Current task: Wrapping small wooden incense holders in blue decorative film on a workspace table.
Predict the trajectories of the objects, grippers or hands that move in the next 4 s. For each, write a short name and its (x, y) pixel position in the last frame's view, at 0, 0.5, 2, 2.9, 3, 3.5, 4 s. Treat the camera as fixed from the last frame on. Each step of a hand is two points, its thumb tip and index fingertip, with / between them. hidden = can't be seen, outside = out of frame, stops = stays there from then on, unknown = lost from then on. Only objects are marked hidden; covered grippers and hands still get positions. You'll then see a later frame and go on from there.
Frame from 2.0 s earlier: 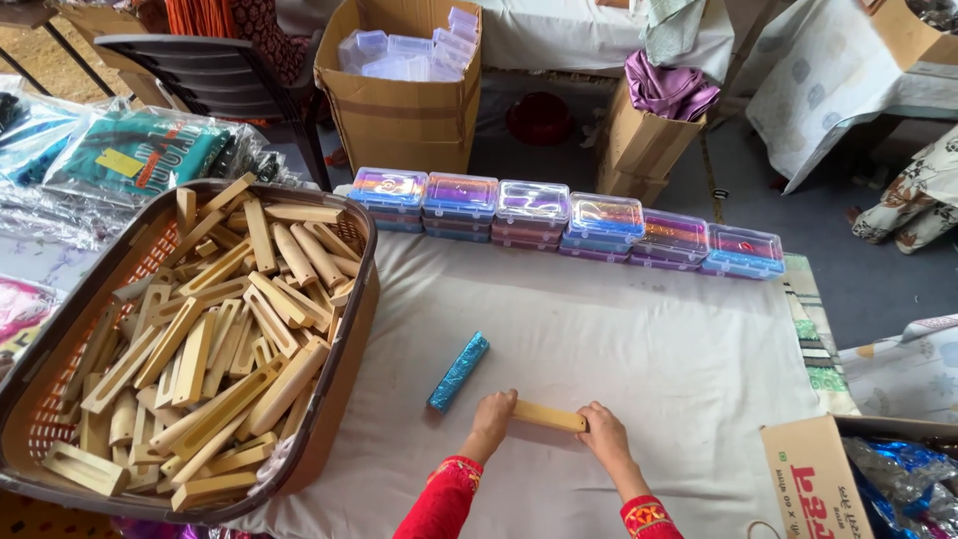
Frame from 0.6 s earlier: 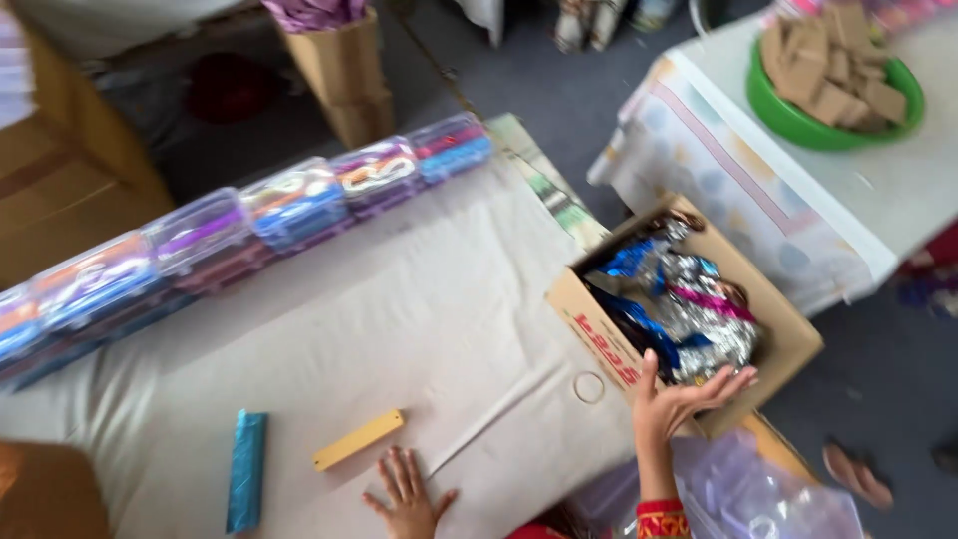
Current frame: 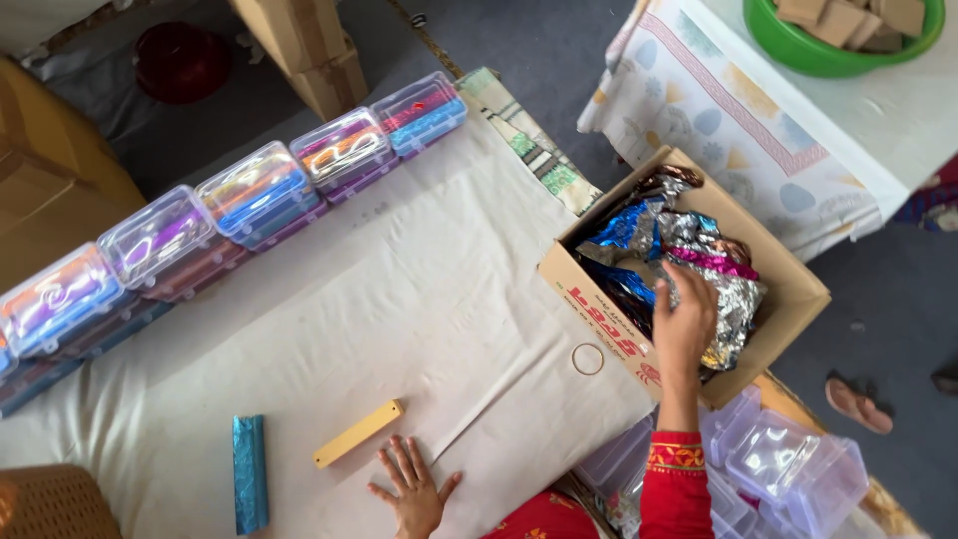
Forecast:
wooden incense holder: (358, 433) (358, 433) (358, 433) (358, 433) (358, 433) (358, 433) (381, 425)
blue and silver foil sheet: (632, 289) (652, 311) (405, 494) (354, 518) (363, 520) (354, 482) (358, 462)
left hand: (462, 475)/(407, 437) (464, 468)/(410, 431) (379, 482)/(359, 466) (338, 485)/(322, 474) (329, 488)/(315, 478) (350, 492)/(336, 471) (427, 496)/(399, 469)
right hand: (658, 280)/(662, 262) (659, 326)/(679, 303) (412, 507)/(398, 460) (388, 440)/(377, 402) (391, 430)/(382, 396) (406, 402)/(407, 376) (429, 392)/(415, 364)

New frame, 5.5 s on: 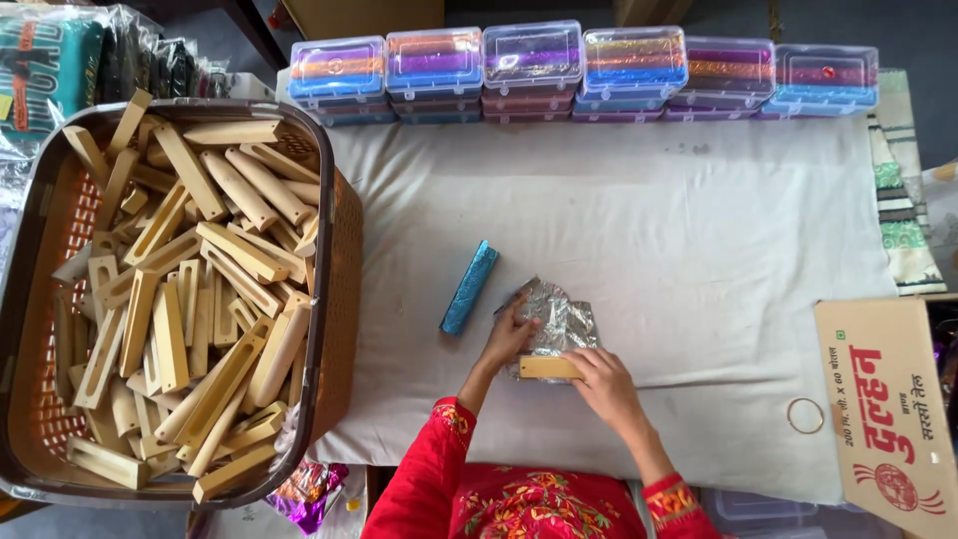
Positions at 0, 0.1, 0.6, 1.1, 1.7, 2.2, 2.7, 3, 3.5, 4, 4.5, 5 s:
wooden incense holder: (554, 367) (546, 365) (533, 368) (533, 373) (536, 364) (538, 357) (543, 354) (539, 353) (531, 360) (528, 352) (523, 346) (521, 347)
blue and silver foil sheet: (555, 326) (551, 327) (536, 343) (536, 349) (538, 345) (541, 340) (542, 335) (537, 341) (533, 346) (527, 331) stops
left hand: (539, 323)/(523, 300) (532, 318)/(523, 299) (517, 361)/(512, 346) (517, 373)/(508, 352) (513, 367)/(514, 356) (511, 357)/(504, 356) (523, 352)/(516, 347) (534, 369)/(528, 355) (522, 354)/(528, 351) (523, 358)/(529, 335) (512, 364)/(511, 330) (501, 359)/(484, 335)
right hand: (570, 377)/(571, 349) (562, 376)/(557, 350) (548, 371)/(554, 348) (548, 373)/(554, 341) (557, 363)/(559, 331) (553, 357)/(562, 339) (557, 343)/(568, 338) (551, 339)/(558, 326) (539, 370)/(540, 350) (542, 369)/(540, 345) (544, 356)/(543, 331) (540, 356)/(547, 329)

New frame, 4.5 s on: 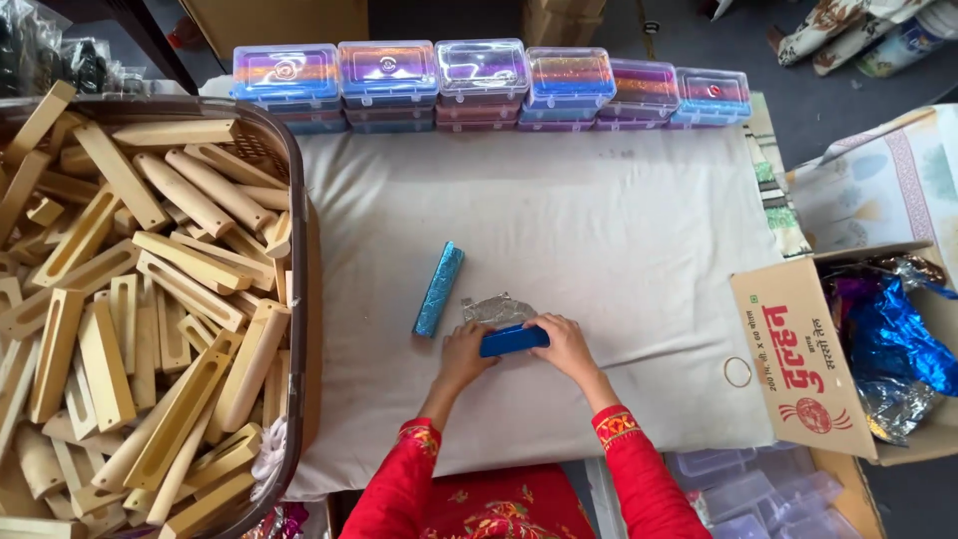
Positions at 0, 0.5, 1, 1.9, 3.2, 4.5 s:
wooden incense holder: (513, 340) (509, 340) (511, 339) (517, 335) (473, 291) (458, 284)
blue and silver foil sheet: (509, 329) (505, 330) (507, 332) (517, 331) (473, 291) (458, 284)
left hand: (496, 363)/(493, 330) (487, 358)/(468, 337) (481, 350)/(463, 345) (494, 325)/(489, 322) (464, 317)/(451, 309) (459, 307)/(422, 285)
right hand: (530, 350)/(528, 326) (525, 351)/(529, 324) (525, 345)/(525, 322) (525, 344)/(533, 304) (544, 302)/(543, 290) (538, 314)/(542, 301)

